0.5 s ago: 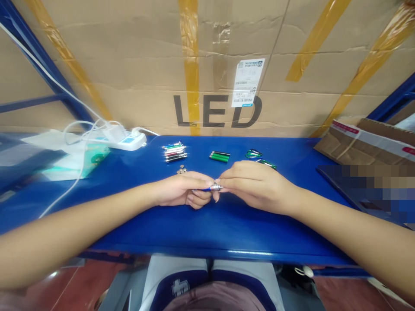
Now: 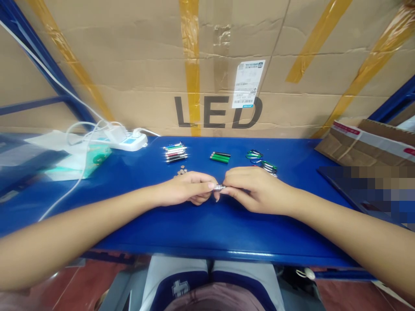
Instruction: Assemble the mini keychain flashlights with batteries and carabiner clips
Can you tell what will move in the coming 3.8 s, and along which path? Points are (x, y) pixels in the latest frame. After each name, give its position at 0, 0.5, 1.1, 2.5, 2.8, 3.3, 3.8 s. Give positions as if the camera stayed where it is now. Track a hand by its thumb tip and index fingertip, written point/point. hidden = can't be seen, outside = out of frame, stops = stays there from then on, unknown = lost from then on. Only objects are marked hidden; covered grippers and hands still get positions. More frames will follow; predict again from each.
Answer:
left hand: (222, 185)/(217, 200) (219, 185)/(220, 190) (223, 180)/(218, 191) (220, 180)/(217, 190) (225, 187)/(217, 198) stops
right hand: (223, 190)/(228, 198) (215, 185)/(230, 200) (218, 182)/(222, 191) (216, 172)/(228, 189) (222, 191)/(221, 199) (224, 180)/(225, 193) (229, 187)/(232, 198)

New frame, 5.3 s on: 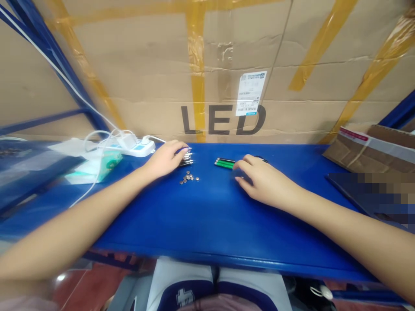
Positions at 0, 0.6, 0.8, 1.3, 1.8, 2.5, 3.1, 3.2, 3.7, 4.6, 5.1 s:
green mini flashlight: (224, 164) (224, 164) (224, 164) (224, 164) (224, 167) (220, 180) (221, 189) (222, 189) (221, 186) (223, 184) (229, 181)
left hand: (188, 149)/(189, 151) (186, 157)/(188, 153) (188, 172)/(194, 171) (185, 176)/(190, 174) (184, 191)/(185, 179) (179, 180)/(184, 181) (207, 188)/(215, 183) (210, 189)/(217, 182) (215, 188)/(217, 183) (215, 184)/(225, 180) (215, 192)/(236, 170)
right hand: (238, 177)/(236, 173) (240, 178)/(236, 179) (242, 178)/(234, 180) (234, 177)/(232, 168) (227, 172)/(229, 168) (229, 175)/(225, 176) (221, 192)/(214, 192) (221, 192)/(217, 191) (218, 192)/(218, 189) (221, 187)/(220, 188) (228, 178)/(224, 175)

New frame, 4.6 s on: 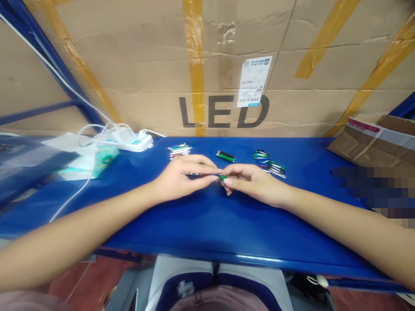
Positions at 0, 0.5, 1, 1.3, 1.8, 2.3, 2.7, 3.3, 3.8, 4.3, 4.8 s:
green mini flashlight: (224, 179) (231, 176) (227, 178) (226, 181) (225, 180) (223, 184) (222, 184) (222, 188) (223, 187) (224, 185) (225, 181)
small button battery: hidden hidden hidden (197, 174) (196, 173) (197, 172) (216, 175) (224, 184) hidden hidden hidden
left hand: (215, 179)/(226, 175) (215, 187)/(238, 164) (208, 174)/(220, 166) (189, 173)/(197, 170) (194, 173)/(197, 174) (197, 173)/(197, 172) (215, 176)/(214, 173) (216, 186)/(233, 188) (214, 188)/(234, 189) (217, 188)/(226, 179) (216, 163)/(220, 156)
right hand: (221, 183)/(220, 183) (229, 173)/(224, 169) (226, 186)/(220, 178) (225, 188)/(221, 182) (223, 186)/(221, 179) (221, 190)/(218, 189) (220, 191)/(218, 190) (220, 193)/(215, 190) (221, 191)/(218, 187) (222, 191)/(219, 185) (221, 187)/(217, 182)

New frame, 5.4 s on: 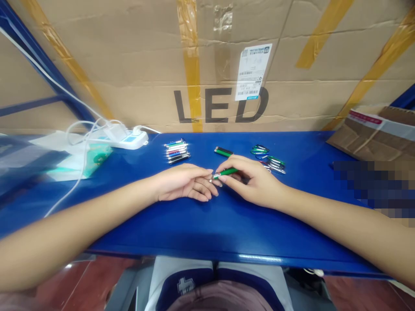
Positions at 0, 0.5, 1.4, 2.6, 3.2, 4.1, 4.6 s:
green mini flashlight: (225, 173) (224, 176) (221, 178) (221, 177) (225, 181) (221, 186) (220, 188)
small button battery: hidden (201, 177) (214, 173) (218, 172) hidden hidden hidden
left hand: (215, 171)/(219, 186) (207, 173)/(217, 175) (215, 169)/(213, 166) (218, 170)/(221, 167) (219, 185)/(227, 176) (218, 184)/(223, 171) (215, 185)/(222, 171)
right hand: (222, 177)/(218, 176) (222, 179)/(218, 176) (221, 183)/(218, 179) (219, 182)/(216, 177) (219, 192)/(217, 187) (220, 195)/(217, 191) (220, 195)/(215, 191)

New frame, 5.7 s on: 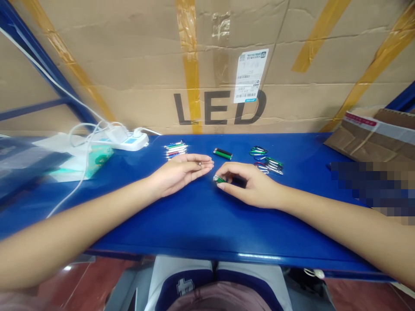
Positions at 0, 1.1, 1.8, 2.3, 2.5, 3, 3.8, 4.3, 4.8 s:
left hand: (203, 167)/(210, 159) (201, 156)/(207, 154) (206, 158)/(206, 156) (199, 143)/(206, 155) (198, 145)/(204, 169) (201, 166)/(208, 159) (214, 169)/(213, 164) (218, 184)/(222, 175) (218, 186)/(224, 176)

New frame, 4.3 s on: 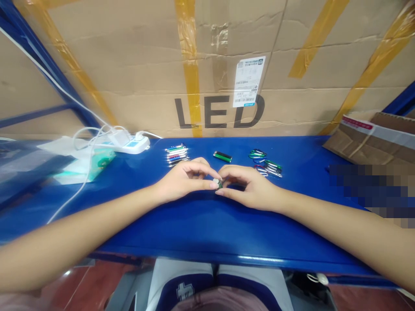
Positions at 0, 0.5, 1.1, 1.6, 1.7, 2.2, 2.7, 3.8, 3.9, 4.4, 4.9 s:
green mini flashlight: (220, 184) (220, 185) (219, 187) (219, 187) (218, 187) (217, 187) (219, 187) (213, 176) (211, 173) stops
small button battery: hidden hidden hidden (182, 178) (182, 178) (204, 184) (217, 185) hidden hidden hidden hidden
silver flashlight end cap: hidden hidden hidden hidden hidden hidden hidden hidden (231, 171) (227, 175) (223, 172)
left hand: (217, 187)/(221, 178) (217, 189)/(223, 179) (201, 172)/(204, 170) (181, 180)/(186, 178) (181, 179)/(184, 179) (201, 188)/(204, 185) (213, 189)/(218, 184) (213, 182)/(212, 174) (211, 176)/(211, 169) (214, 179)/(215, 166) (216, 175)/(220, 174)
right hand: (217, 193)/(217, 187) (218, 193)/(216, 188) (218, 194)/(215, 190) (218, 193)/(215, 190) (218, 193)/(216, 190) (217, 194)/(215, 190) (218, 194)/(216, 191) (222, 183)/(220, 177) (228, 175)/(224, 170) (228, 175)/(228, 175) (224, 175)/(222, 168)

